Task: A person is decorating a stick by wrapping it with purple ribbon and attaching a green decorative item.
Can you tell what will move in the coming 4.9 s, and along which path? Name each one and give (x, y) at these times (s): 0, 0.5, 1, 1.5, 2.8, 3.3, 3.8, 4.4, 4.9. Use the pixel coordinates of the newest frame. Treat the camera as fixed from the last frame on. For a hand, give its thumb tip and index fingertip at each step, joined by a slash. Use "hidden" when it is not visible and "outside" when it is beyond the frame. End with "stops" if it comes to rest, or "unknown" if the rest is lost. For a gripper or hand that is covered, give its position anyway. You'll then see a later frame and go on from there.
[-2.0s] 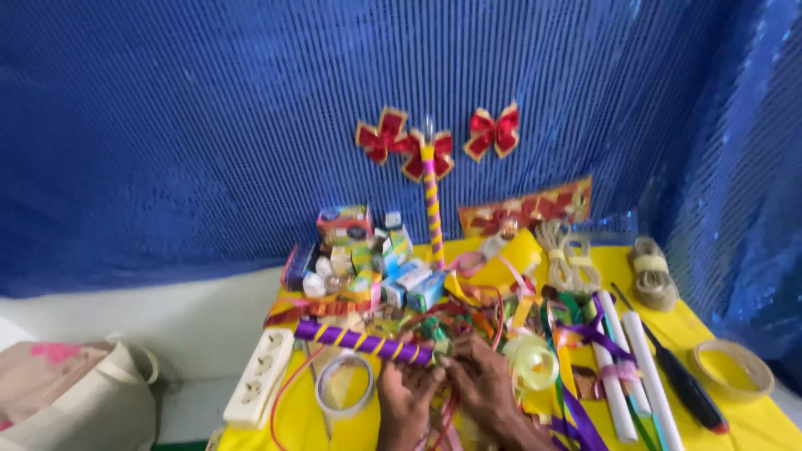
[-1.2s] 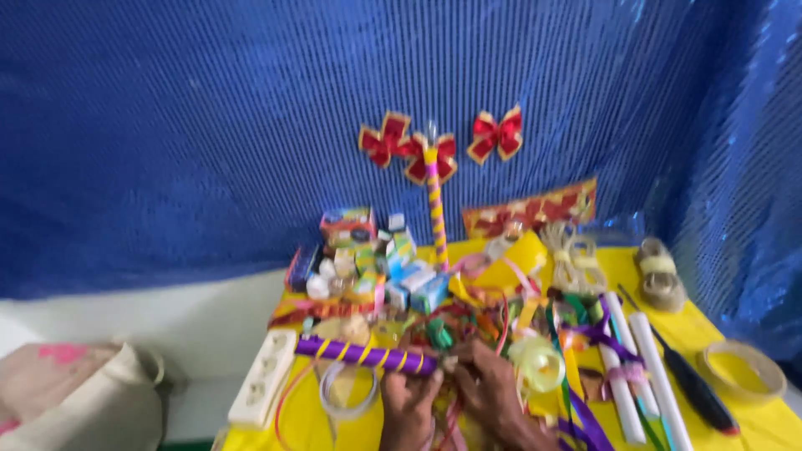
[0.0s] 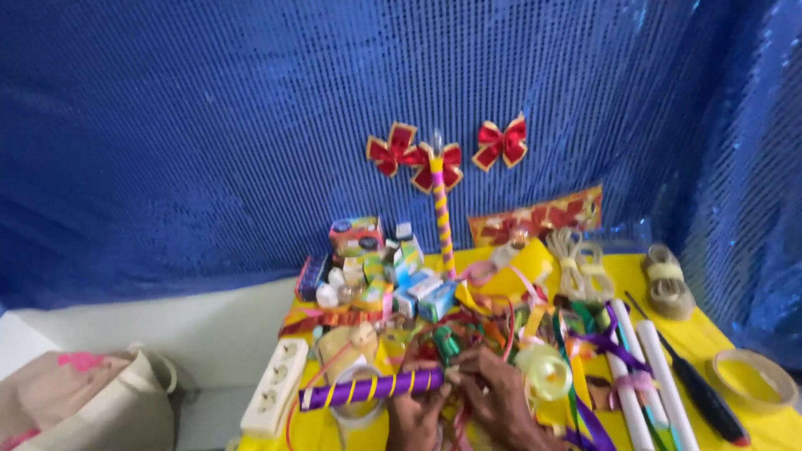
purple stick with yellow spiral ribbon and green end: (377, 387) (384, 353) (374, 361) (361, 374) (388, 342) (389, 343) (387, 346) (379, 359) (362, 385)
left hand: (452, 383)/(436, 369) (439, 372)/(424, 350) (436, 375)/(421, 354) (428, 376)/(416, 356) (444, 386)/(437, 363) (438, 383)/(436, 362) (443, 386)/(436, 352) (441, 379)/(427, 350) (426, 375)/(418, 359)
right hand: (451, 375)/(454, 371) (448, 370)/(455, 371) (451, 375)/(451, 368) (450, 387)/(457, 369) (460, 374)/(458, 378) (458, 375)/(458, 380) (457, 373)/(458, 379) (457, 373)/(460, 375) (453, 396)/(450, 406)

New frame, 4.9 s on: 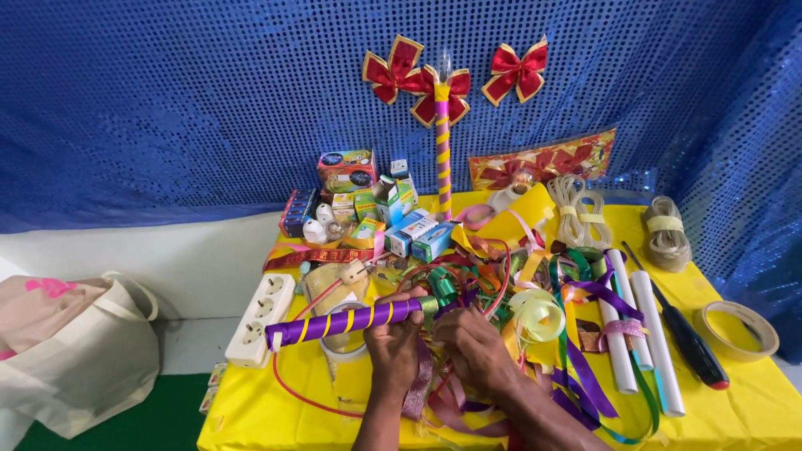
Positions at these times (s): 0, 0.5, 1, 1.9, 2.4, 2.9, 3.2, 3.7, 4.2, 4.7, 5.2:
left hand: (421, 313)/(412, 297) (411, 305)/(403, 291) (402, 305)/(392, 292) (416, 313)/(411, 299) (415, 313)/(406, 301) (418, 312)/(408, 299) (425, 315)/(414, 301) (423, 313)/(413, 298) (418, 318)/(413, 301) stops
right hand: (445, 334)/(442, 344) (456, 323)/(448, 341) (435, 342)/(438, 310) (439, 331)/(441, 335) (438, 337)/(484, 314) (439, 332)/(480, 304) (439, 332)/(476, 305) (440, 335)/(468, 317) (443, 328)/(472, 314) (445, 328)/(462, 313) (444, 329)/(464, 312)

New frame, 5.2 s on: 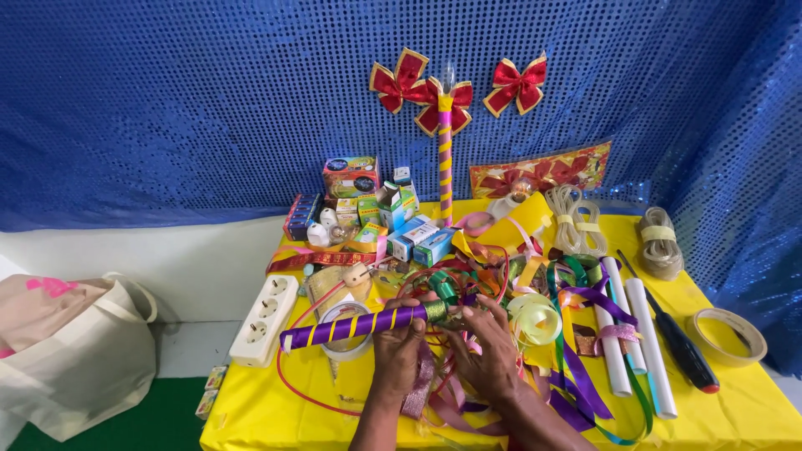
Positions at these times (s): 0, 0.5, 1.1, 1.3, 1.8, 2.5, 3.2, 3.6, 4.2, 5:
purple stick with yellow spiral ribbon and green end: (363, 324) (363, 327) (362, 328) (364, 328) (361, 325) (359, 318) (362, 308) (363, 303) (367, 304) (374, 313)
left hand: (423, 321)/(417, 304) (422, 321)/(415, 303) (424, 321)/(419, 304) (425, 320)/(420, 305) (427, 316)/(419, 302) (418, 312)/(414, 299) (426, 316)/(421, 311) (428, 317)/(425, 316) (430, 318)/(425, 305) (446, 327)/(430, 316)
right hand: (445, 329)/(465, 313) (446, 329)/(465, 310) (442, 330)/(457, 306) (445, 330)/(462, 308) (443, 331)/(464, 305) (446, 331)/(468, 305) (451, 322)/(486, 290) (451, 322)/(482, 288) (452, 319)/(482, 281) (456, 317)/(487, 278)

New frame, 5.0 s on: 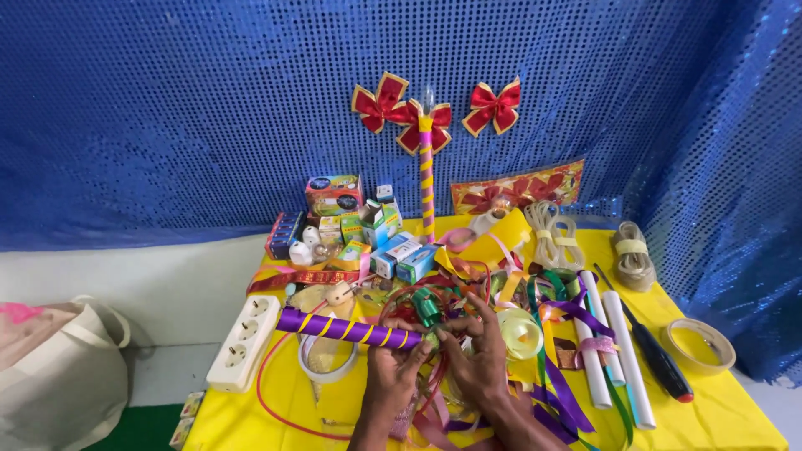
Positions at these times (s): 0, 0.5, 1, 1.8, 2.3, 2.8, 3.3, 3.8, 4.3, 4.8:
purple stick with yellow spiral ribbon and green end: (357, 332) (343, 340) (360, 294) (360, 282) (363, 282) (364, 289) stops
left hand: (430, 343)/(414, 333) (413, 337)/(398, 326) (421, 320)/(394, 284) (409, 320)/(369, 285) (412, 321)/(377, 288) (418, 320)/(378, 290) (422, 322)/(380, 290) (425, 327)/(384, 286) (423, 328)/(388, 289) (421, 327)/(389, 293)
right hand: (440, 333)/(469, 294) (440, 335)/(468, 290) (449, 327)/(473, 287) (463, 322)/(464, 301) (457, 324)/(461, 318) (453, 324)/(464, 315) (444, 334)/(465, 297) (442, 333)/(465, 293) stops

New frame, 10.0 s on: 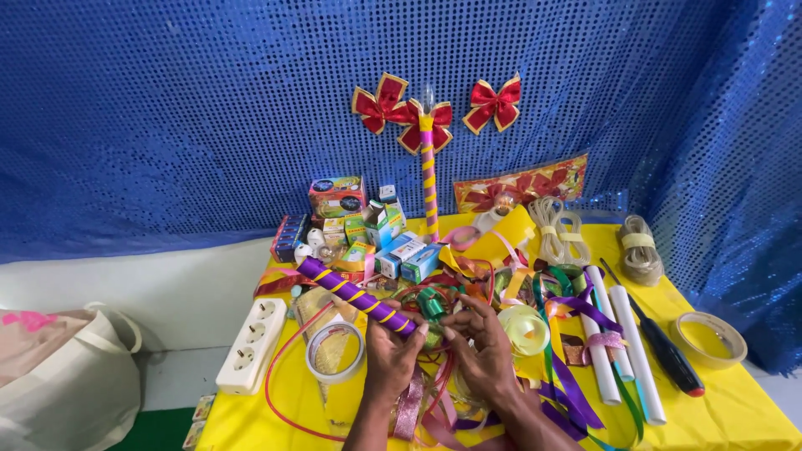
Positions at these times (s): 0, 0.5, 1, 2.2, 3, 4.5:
right hand: (447, 332)/(460, 297) (462, 323)/(459, 301) (462, 320)/(464, 316) (454, 329)/(456, 327) (445, 333)/(445, 325) (445, 331)/(450, 331)

